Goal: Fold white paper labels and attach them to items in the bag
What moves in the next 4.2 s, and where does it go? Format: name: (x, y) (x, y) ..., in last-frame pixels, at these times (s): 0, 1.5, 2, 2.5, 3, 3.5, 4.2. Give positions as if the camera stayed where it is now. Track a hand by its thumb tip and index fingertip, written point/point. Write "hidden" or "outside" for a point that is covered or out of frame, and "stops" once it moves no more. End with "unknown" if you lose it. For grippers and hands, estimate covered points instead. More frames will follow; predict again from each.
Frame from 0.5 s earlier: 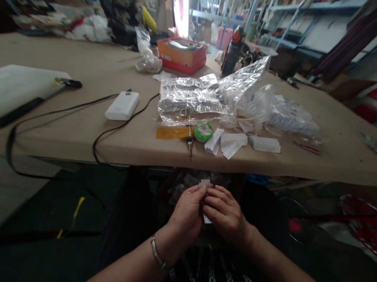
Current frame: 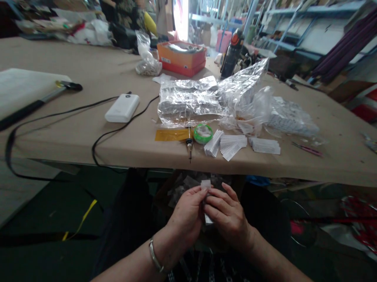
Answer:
white paper label bundle: (206, 196) hidden hidden (208, 200) (208, 200) (210, 204) (202, 203)
right hand: (212, 211)/(202, 210) (257, 160)/(259, 149) (263, 162)/(258, 158) (269, 162)/(267, 161) (275, 153)/(273, 157) (218, 213)/(212, 214) (209, 212)/(205, 213)

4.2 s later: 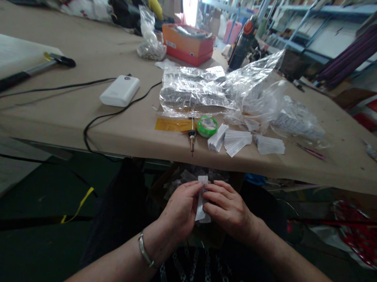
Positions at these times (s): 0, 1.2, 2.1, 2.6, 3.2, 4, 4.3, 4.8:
white paper label bundle: (202, 200) (205, 213) (195, 200) (193, 180) (190, 162) (191, 158) (191, 160) hidden
left hand: (207, 184)/(205, 183) (218, 198)/(220, 205) (204, 184)/(207, 188) (199, 180)/(201, 190) (191, 163)/(194, 164) (190, 158)/(193, 160) (190, 161)/(193, 163) (184, 172)/(186, 171)
right hand: (209, 210)/(204, 210) (215, 204)/(207, 195) (204, 180)/(204, 182) (196, 176)/(197, 180) (195, 162)/(194, 165) (195, 158)/(195, 160) (194, 162)/(195, 164) (210, 128)/(208, 125)

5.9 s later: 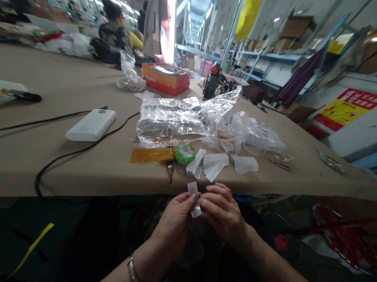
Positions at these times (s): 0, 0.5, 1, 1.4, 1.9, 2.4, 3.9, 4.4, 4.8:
white paper label bundle: (194, 200) (196, 211) (196, 213) (194, 215) (197, 218) (194, 219) (196, 239) (190, 235) (186, 235)
left hand: (201, 195)/(203, 195) (200, 199)/(203, 200) (203, 200)/(204, 202) (202, 202)/(203, 202) (204, 205)/(204, 206) (201, 209)/(202, 206) (205, 221)/(208, 237) (198, 219)/(202, 227) (194, 217)/(198, 224)
right hand: (206, 209)/(199, 202) (222, 186)/(215, 183) (202, 224)/(196, 225) (227, 194)/(228, 178) (248, 187)/(242, 184) (199, 229)/(193, 231) (201, 231)/(196, 221) (197, 219)/(191, 205) (194, 215)/(190, 202)

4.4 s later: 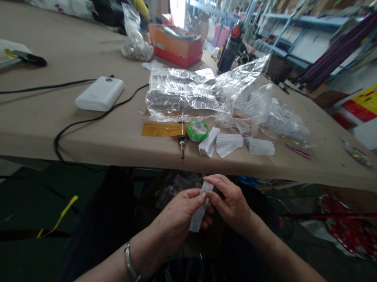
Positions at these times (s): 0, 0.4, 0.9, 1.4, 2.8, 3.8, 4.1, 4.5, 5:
white paper label bundle: (201, 207) (197, 206) (196, 210) (190, 205) (181, 168) (181, 168) hidden hidden hidden
white paper label bundle: hidden hidden hidden hidden hidden hidden hidden (210, 155) (201, 185)
left hand: (209, 194)/(212, 201) (205, 192)/(208, 198) (207, 195)/(209, 207) (199, 191)/(202, 199) (181, 169)/(184, 171) (178, 169)/(182, 172) (171, 178)/(173, 170) (191, 180)/(192, 183) (210, 173)/(211, 173)
right hand: (209, 194)/(203, 180) (206, 190)/(202, 177) (204, 199)/(196, 192) (198, 191)/(194, 177) (186, 167)/(185, 172) (187, 171)/(185, 170) (212, 162)/(211, 153) (215, 163)/(210, 164) (223, 168)/(220, 153)

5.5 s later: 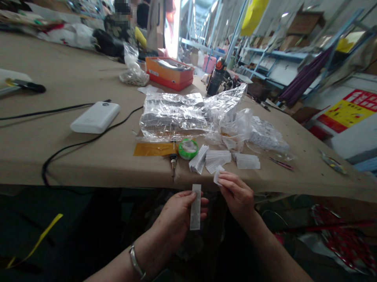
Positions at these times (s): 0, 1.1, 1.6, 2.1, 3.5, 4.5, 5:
white paper label bundle: (196, 207) (194, 210) (197, 213) (190, 219) (188, 230) (188, 238) (186, 237)
left hand: (200, 194)/(204, 195) (200, 197)/(201, 197) (201, 198)/(201, 204) (199, 207)/(196, 210) (195, 210)/(198, 211) (199, 216)/(202, 225) (198, 218)/(200, 224)
right hand: (222, 186)/(215, 183) (234, 181)/(242, 164) (254, 185)/(249, 180) (195, 238)/(189, 233) (196, 246)/(191, 238) (196, 217)/(192, 204) (195, 219)/(189, 210)

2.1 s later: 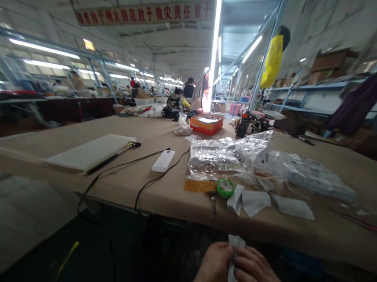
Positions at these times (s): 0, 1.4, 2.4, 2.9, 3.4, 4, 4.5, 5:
white paper label bundle: (233, 255) (232, 266) (233, 276) (232, 275) (227, 270) (216, 226) (215, 219) (215, 215)
left hand: (241, 242)/(238, 247) (237, 246)/(240, 249) (241, 254)/(246, 267) (241, 256)/(244, 265) (234, 247)/(239, 261) (217, 227)/(221, 229) (214, 218)/(217, 221) (214, 216)/(217, 219)
right hand: (241, 277)/(233, 271) outside/(236, 274) (239, 254)/(234, 241) (238, 257)/(231, 245) (232, 244)/(234, 249) (219, 224)/(220, 227) (218, 218)/(218, 223) (218, 216)/(219, 220)

